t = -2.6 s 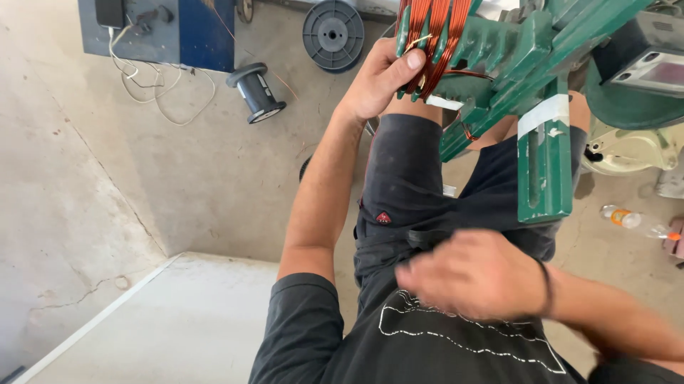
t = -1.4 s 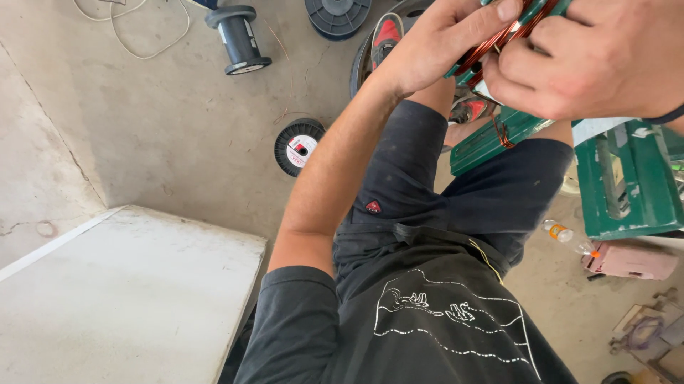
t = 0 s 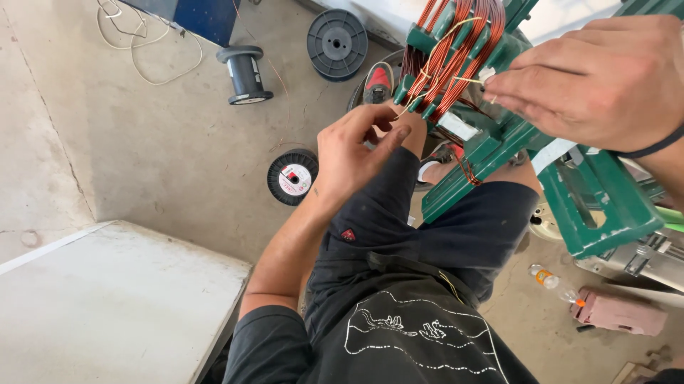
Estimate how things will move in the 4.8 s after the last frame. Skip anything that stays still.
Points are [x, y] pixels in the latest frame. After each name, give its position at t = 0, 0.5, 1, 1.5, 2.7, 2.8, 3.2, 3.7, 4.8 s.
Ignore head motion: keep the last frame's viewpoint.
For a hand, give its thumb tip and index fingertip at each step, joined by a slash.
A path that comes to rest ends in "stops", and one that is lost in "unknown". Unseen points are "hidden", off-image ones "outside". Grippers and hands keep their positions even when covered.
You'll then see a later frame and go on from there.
yellow tie string: [438, 90] [462, 91] [447, 95] [448, 78] [444, 83] [446, 84] [449, 81] [448, 93] [444, 88]
left hand: [402, 126]/[394, 125] [439, 97]/[447, 97] [448, 95]/[448, 90] [437, 87]/[437, 79] [421, 111]/[420, 112] [418, 109]/[421, 109] [443, 91]/[436, 47] [448, 91]/[445, 92] [434, 98]/[444, 99]
right hand: [491, 99]/[485, 84] [487, 90]/[489, 90] [455, 90]/[452, 69] [461, 71]/[466, 69] [485, 22]/[503, 31] [486, 23]/[506, 31] [490, 69]/[508, 84] [453, 97]/[471, 89] [445, 78]/[456, 70]

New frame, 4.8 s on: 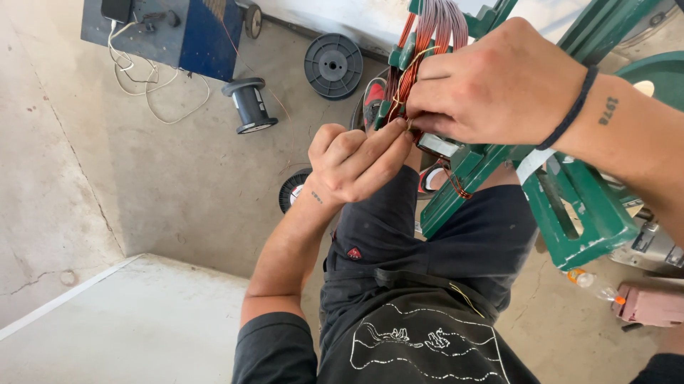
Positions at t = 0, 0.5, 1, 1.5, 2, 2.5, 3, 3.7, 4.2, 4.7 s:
yellow tie string: [409, 124] [419, 108] hidden hidden hidden hidden hidden hidden hidden hidden
yellow tie string: hidden hidden hidden [446, 333] [440, 323] [442, 315] [441, 314] [441, 302] [467, 316] [456, 263]
left hand: [396, 138]/[407, 135] [397, 147]/[402, 144] [431, 291]/[443, 288] [431, 316]/[440, 311] [428, 300]/[434, 299] [430, 289]/[440, 291] [430, 300]/[447, 297] [416, 269]/[429, 272] [463, 301]/[479, 301] [443, 269]/[451, 256]
right hand: [412, 112]/[422, 103] [442, 52]/[462, 58] [586, 260]/[585, 261] [448, 347]/[455, 344] [450, 349]/[456, 345] [449, 344]/[456, 341] [453, 348]/[454, 344] [463, 345]/[466, 345] [450, 330]/[474, 286] [456, 275]/[449, 281]

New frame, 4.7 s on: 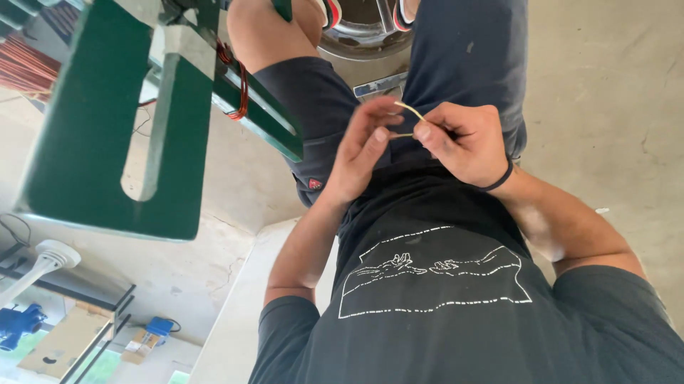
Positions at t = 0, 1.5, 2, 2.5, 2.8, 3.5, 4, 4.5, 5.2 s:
yellow tie string: [409, 111] [416, 98] [417, 105] [419, 102] [415, 105] [411, 100] [407, 88] [401, 97] [391, 110]
left hand: [389, 134]/[399, 107] [405, 95]/[415, 110] [409, 104]/[419, 113] [406, 103]/[417, 108] [405, 107]/[415, 110] [408, 103]/[407, 101] [405, 100]/[406, 100] [395, 98]/[396, 94] [376, 112]/[379, 111]
right hand: [417, 127]/[419, 136] [433, 97]/[436, 87] [422, 92]/[421, 105] [421, 109]/[422, 95] [416, 103]/[418, 98] [411, 106]/[414, 99] [415, 97]/[414, 100] [414, 96]/[413, 95] [429, 86]/[430, 89]

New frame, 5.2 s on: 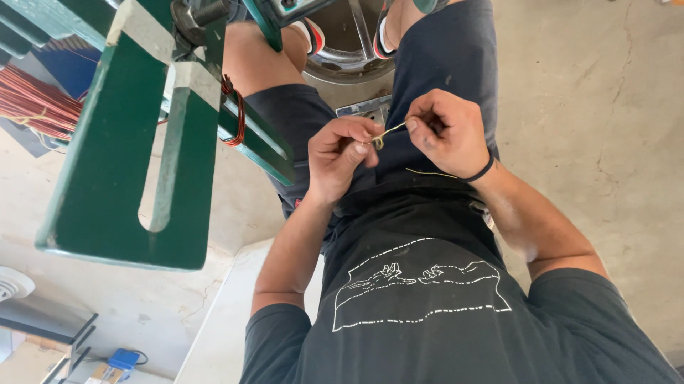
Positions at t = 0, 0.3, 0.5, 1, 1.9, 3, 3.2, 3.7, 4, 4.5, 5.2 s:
yellow tie string: [378, 139] [383, 154] [380, 162] [421, 155] [398, 155] [404, 173] [413, 179] [339, 193] [324, 211] [319, 172] outside
yellow tie string: [398, 127] [447, 98] [490, 89] [462, 190] [478, 180] [450, 159] stops
left hand: [366, 141]/[369, 140] [353, 179]/[352, 176] [348, 181]/[351, 180] [461, 196]/[467, 171] [459, 192]/[479, 164] [389, 186]/[390, 178] [383, 203]/[400, 180] [320, 206]/[322, 190] [314, 214]/[304, 196] [288, 198]/[287, 195] outside/[0, 137]
right hand: [412, 117]/[413, 119] [480, 73]/[480, 78] [557, 51]/[555, 58] [468, 176]/[472, 174] [499, 185]/[500, 184] [517, 174]/[508, 164] [506, 159]/[503, 138] [372, 186]/[370, 181] [347, 203]/[354, 191] [340, 147]/[344, 136] outside

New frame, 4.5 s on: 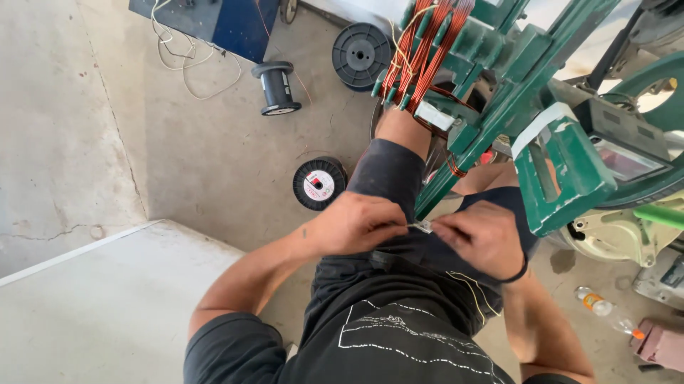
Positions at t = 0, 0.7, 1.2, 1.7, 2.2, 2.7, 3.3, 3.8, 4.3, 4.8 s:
yellow tie string: [419, 226] [426, 53] [442, 70] [450, 79] [445, 77] [452, 71] [414, 82] [439, 93] [411, 95] [396, 100]
left hand: [405, 226]/[405, 223] [414, 48]/[387, 68] [415, 52]/[389, 68] [424, 70]/[429, 60] [423, 85]/[434, 80] [427, 77]/[428, 81] [324, 101]/[336, 106] [421, 99]/[427, 101] [402, 102]/[406, 105] [399, 96]/[402, 93]
right hand: [432, 222]/[437, 218] [452, 80]/[439, 59] [446, 68]/[441, 47] [455, 89]/[453, 101] [457, 182]/[449, 160] [499, 125]/[491, 70] [462, 91]/[474, 93] [454, 114]/[470, 113] [430, 94]/[421, 73] [425, 101]/[433, 107]

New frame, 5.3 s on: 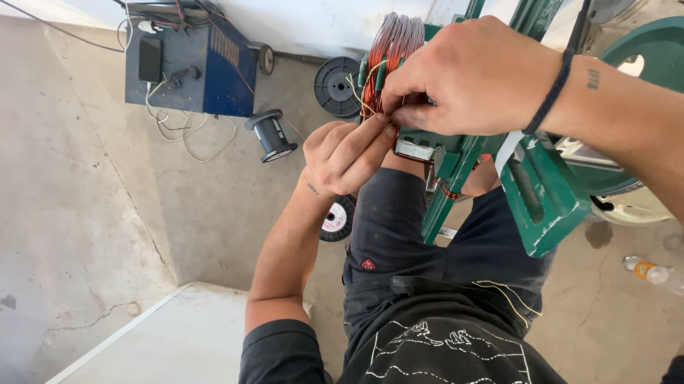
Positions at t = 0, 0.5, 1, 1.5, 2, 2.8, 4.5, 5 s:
green winding frame with copper coils: [438, 101] [438, 101] [438, 101] [438, 101] [438, 101] [438, 101] [428, 76] [408, 147]
yellow tie string: [385, 117] [400, 117] [402, 121] [400, 119] [399, 137] [393, 130] [391, 71] hidden
left hand: [388, 129]/[391, 131] [388, 156]/[389, 156] [385, 135]/[385, 138] [389, 132]/[383, 117] [393, 134]/[393, 136] [386, 138]/[386, 140] [430, 175]/[421, 158] [375, 214]/[384, 219]
right hand: [402, 113]/[396, 112] [408, 77]/[432, 70] [425, 113]/[439, 104] [426, 109]/[449, 98] [411, 134]/[440, 136] [409, 127]/[428, 115] [678, 233]/[671, 223] [571, 259]/[571, 251]

